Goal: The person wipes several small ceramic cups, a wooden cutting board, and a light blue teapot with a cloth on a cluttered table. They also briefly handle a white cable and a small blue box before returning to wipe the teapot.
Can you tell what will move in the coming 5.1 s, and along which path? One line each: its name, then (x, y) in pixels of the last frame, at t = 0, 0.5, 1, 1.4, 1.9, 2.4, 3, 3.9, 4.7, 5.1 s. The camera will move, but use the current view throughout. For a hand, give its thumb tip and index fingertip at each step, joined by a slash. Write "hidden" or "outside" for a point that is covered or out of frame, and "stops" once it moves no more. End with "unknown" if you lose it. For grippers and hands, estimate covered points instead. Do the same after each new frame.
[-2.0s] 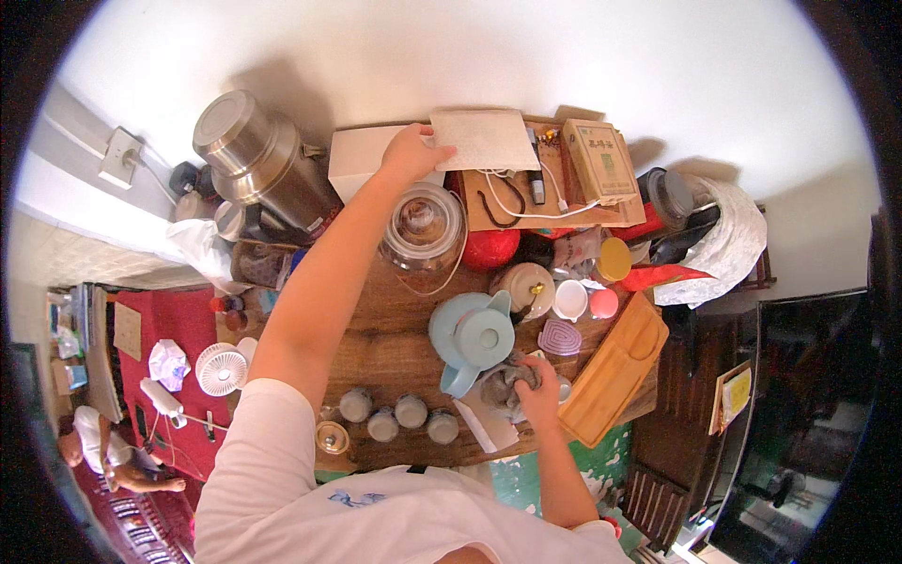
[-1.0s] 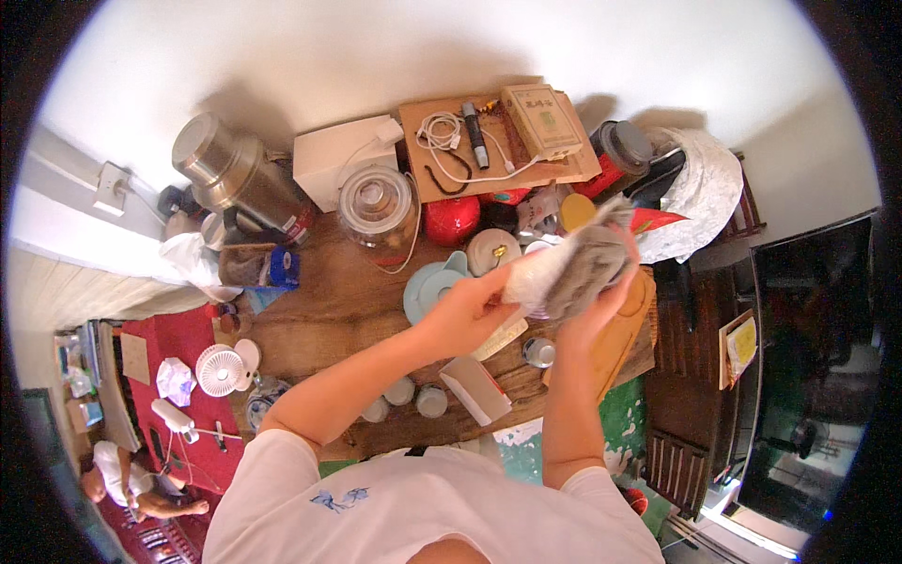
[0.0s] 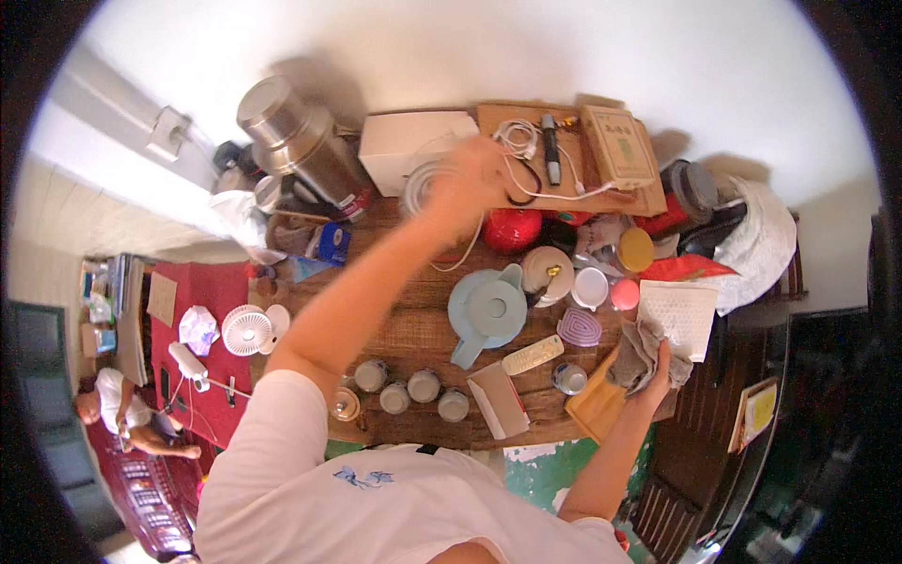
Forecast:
gray cleaning cloth: (641, 358) (621, 373) (638, 386) stops
white bubble envelope: (676, 319) (638, 331) (630, 318) stops
white charger with cable: (453, 123) (446, 117) (430, 212) (104, 228) (107, 299) (184, 489) outside (627, 446) (590, 398) (608, 489)
left hand: (507, 182)/(504, 157) (438, 125)/(432, 100) (447, 205)/(433, 118) (116, 273)/(106, 202) (140, 293)/(121, 230) (255, 445)/(228, 336) (421, 434)/(382, 400) (612, 418)/(619, 376) (585, 385)/(582, 349) (579, 447)/(602, 426)
right hand: (660, 340)/(656, 331) (632, 355)/(644, 353) (503, 302)/(537, 237) (367, 257)/(369, 249) (297, 158)/(295, 144) (203, 325)/(194, 288) (469, 514)/(476, 503) (593, 455)/(598, 440) (555, 415)/(555, 404) (631, 432)/(634, 428)

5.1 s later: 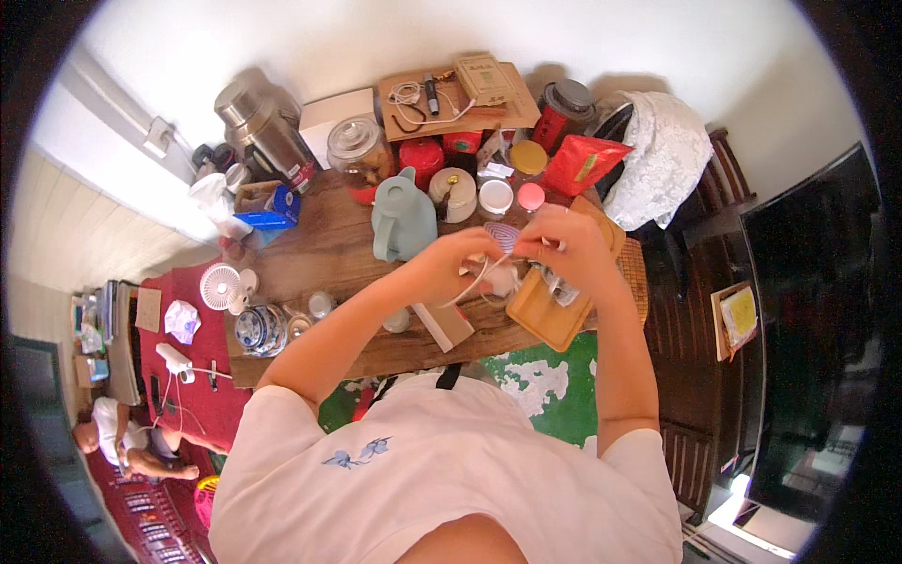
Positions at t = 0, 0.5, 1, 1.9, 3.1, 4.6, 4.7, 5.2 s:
white bubble envelope: (555, 229) (555, 229) (555, 229) (555, 229) (555, 229) (564, 252) (558, 254) (593, 205)
white charger with cable: (498, 276) (487, 236) (491, 230) (503, 236) (497, 246) (393, 86) (389, 86) (403, 92)
left hand: (489, 289)/(502, 262) (495, 249)/(481, 212) (496, 238)/(487, 201) (514, 253)/(501, 210) (505, 249)/(495, 214) (393, 78)/(385, 78) (389, 80)/(381, 78) (405, 94)/(399, 87)
right hand: (524, 251)/(523, 243) (514, 255)/(506, 241) (493, 271)/(524, 225) (517, 253)/(525, 246) (510, 289)/(503, 277) (561, 250)/(597, 240) (556, 250)/(593, 241) (598, 203)/(617, 192)

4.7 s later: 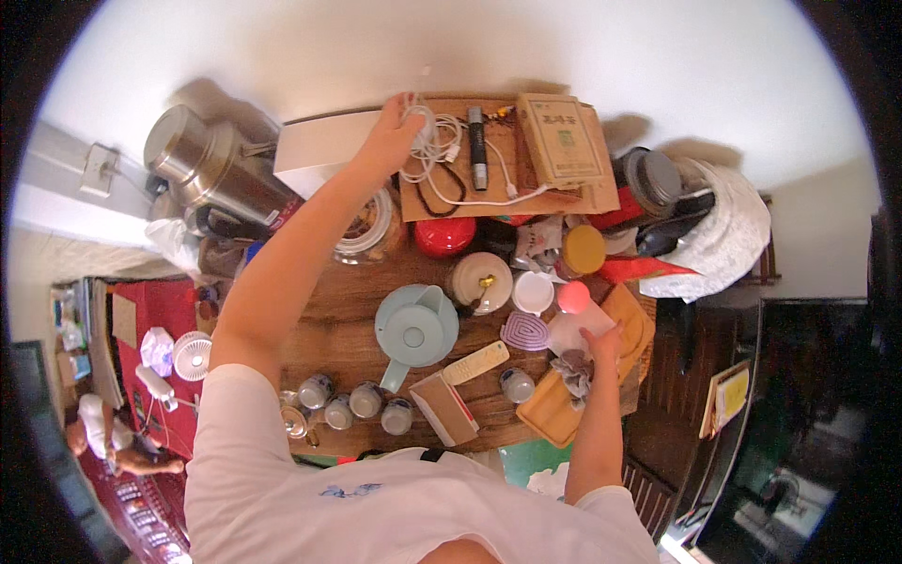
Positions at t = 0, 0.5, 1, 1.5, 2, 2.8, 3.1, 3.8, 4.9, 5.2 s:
white bubble envelope: (579, 326) (640, 316) (478, 135) (482, 143) (489, 138) (495, 136) (499, 135) (467, 101) (524, 123) (524, 123)
white charger with cable: (419, 127) (439, 130) hidden hidden hidden (425, 132) (425, 132) (425, 132) hidden hidden
tan tea brick box: (560, 140) (560, 140) (560, 140) (560, 140) (560, 140) (565, 131) (569, 133) (505, 110) (500, 118) (499, 119)
coiled white cable: (444, 138) (444, 138) (444, 138) (444, 138) (444, 138) (444, 138) (444, 138) (444, 138) (502, 196) (503, 181)
left hand: (420, 111)/(407, 97) (440, 126)/(431, 107) (440, 106)/(447, 109) (436, 104)/(444, 117) (480, 157)/(440, 111) (479, 167)/(475, 132) (482, 167)/(481, 134) (479, 161)/(473, 100) (492, 141)/(456, 92) (488, 141)/(457, 92)
right hand: (580, 331)/(620, 324) (650, 330)/(672, 317) (505, 120)/(536, 89) (494, 134)/(516, 100) (506, 123)/(506, 100) (548, 145)/(592, 116) (556, 161)/(593, 120) (483, 134)/(526, 95) (553, 176)/(556, 179) (565, 158)/(568, 148)

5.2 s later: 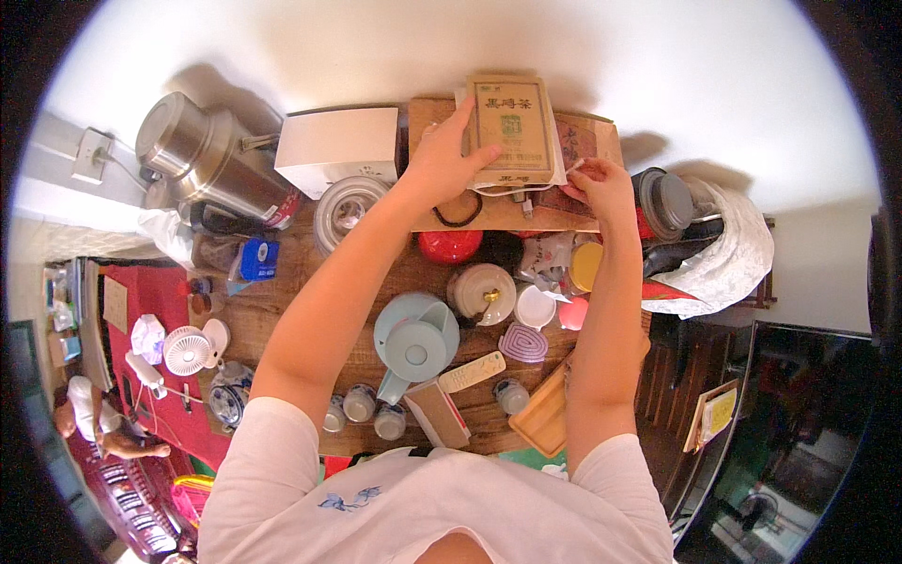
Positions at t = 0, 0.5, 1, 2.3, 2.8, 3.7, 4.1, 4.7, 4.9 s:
gray cleaning cloth: (573, 393) (573, 393) (573, 393) (486, 396) (309, 222) (249, 318) (239, 320) (336, 125) (286, 141)
coiled white cable: (507, 190) (451, 155) stops
glass jar with lid and red base: (352, 216) (352, 216) (352, 216) (352, 216) (333, 248) (267, 341) (280, 355) (289, 350) (289, 350)
left hand: (498, 151)/(468, 96) (500, 144)/(484, 97) (437, 218)/(430, 172) (414, 377)/(397, 332) (392, 271)/(339, 198) (318, 362)/(271, 292) (299, 394)/(264, 320) (316, 200)/(305, 162) (311, 204)/(305, 170)
right hand: (573, 171)/(577, 160) (535, 141)/(542, 111) (622, 375)/(644, 363) (507, 380)/(525, 363) (345, 233)/(347, 179) (283, 336)/(281, 295) (272, 331)/(273, 284) (352, 143)/(365, 122) (310, 161)/(306, 142)

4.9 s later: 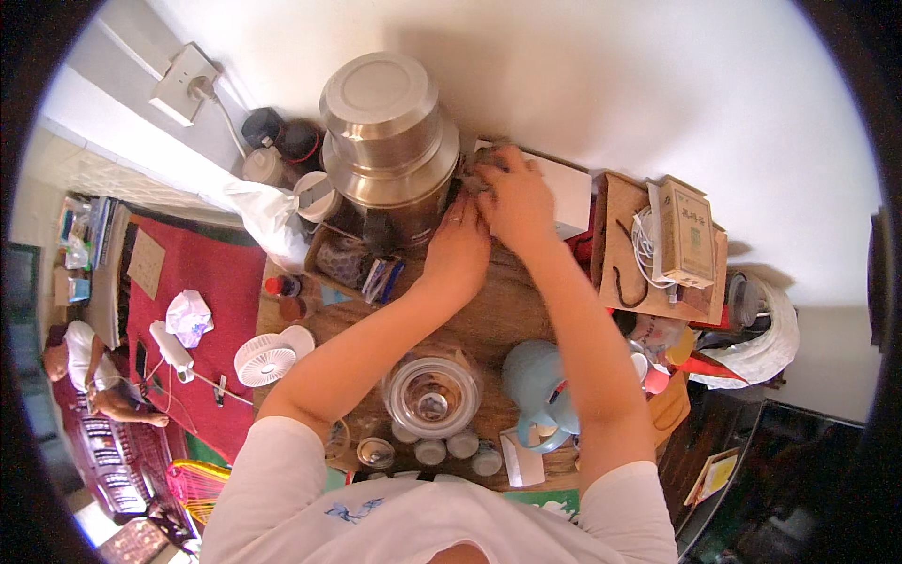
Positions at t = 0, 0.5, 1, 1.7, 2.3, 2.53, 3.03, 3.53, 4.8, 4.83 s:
gray cleaning cloth: (486, 169) (505, 184) (533, 264) (526, 262) (438, 294) (434, 281) (442, 301) (443, 283) (364, 277) (360, 275)
small open blue box: (355, 264) (355, 264) (355, 264) (355, 264) (363, 304) (353, 365) (367, 383) stops
light blue plastic pouch: (335, 296) (335, 296) (335, 296) (335, 296) (335, 296) (335, 296) (341, 278) (370, 292) (277, 241) (274, 240)
left hand: (472, 238)/(472, 199) (465, 232)/(468, 191) (451, 233)/(469, 176) (415, 334)/(410, 290) (351, 328)/(310, 292) (333, 380)/(311, 333) (350, 313)/(343, 284) (376, 283)/(380, 268) (264, 222)/(265, 201) (261, 221)/(261, 200)
right hand: (489, 194)/(485, 171) (498, 221)/(499, 189) (513, 257)/(527, 248) (514, 275)/(526, 259) (458, 308)/(441, 284) (443, 291)/(428, 269) (470, 307)/(442, 293) (473, 302)/(447, 272) (398, 279)/(374, 270) (397, 278)/(374, 270)

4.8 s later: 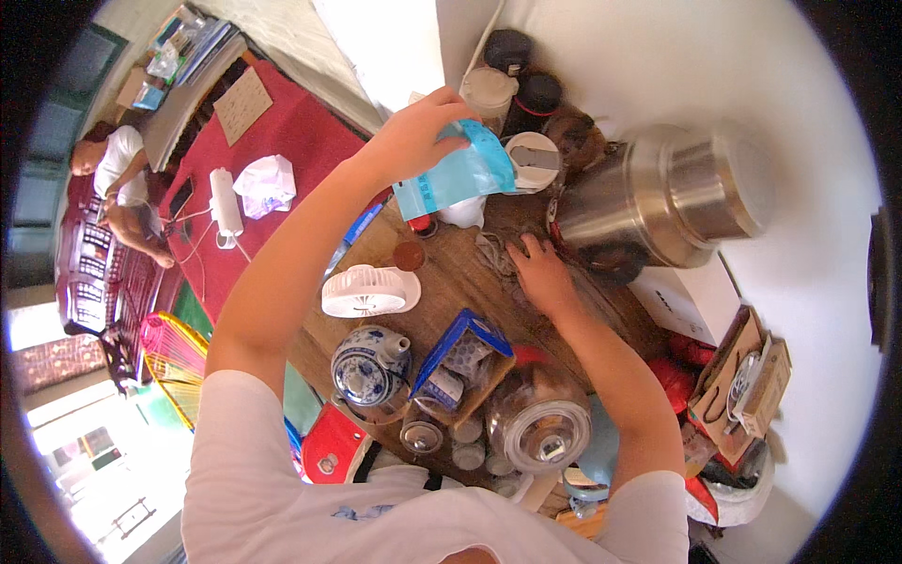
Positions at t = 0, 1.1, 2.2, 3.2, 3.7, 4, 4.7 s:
gray cleaning cloth: (502, 254) outside outside outside outside outside outside
light blue plastic pouch: (455, 172) outside outside outside hidden hidden hidden
left hand: (460, 144)/(472, 123) outside outside outside outside outside outside
right hand: (532, 277)/(512, 255) outside outside outside outside outside outside

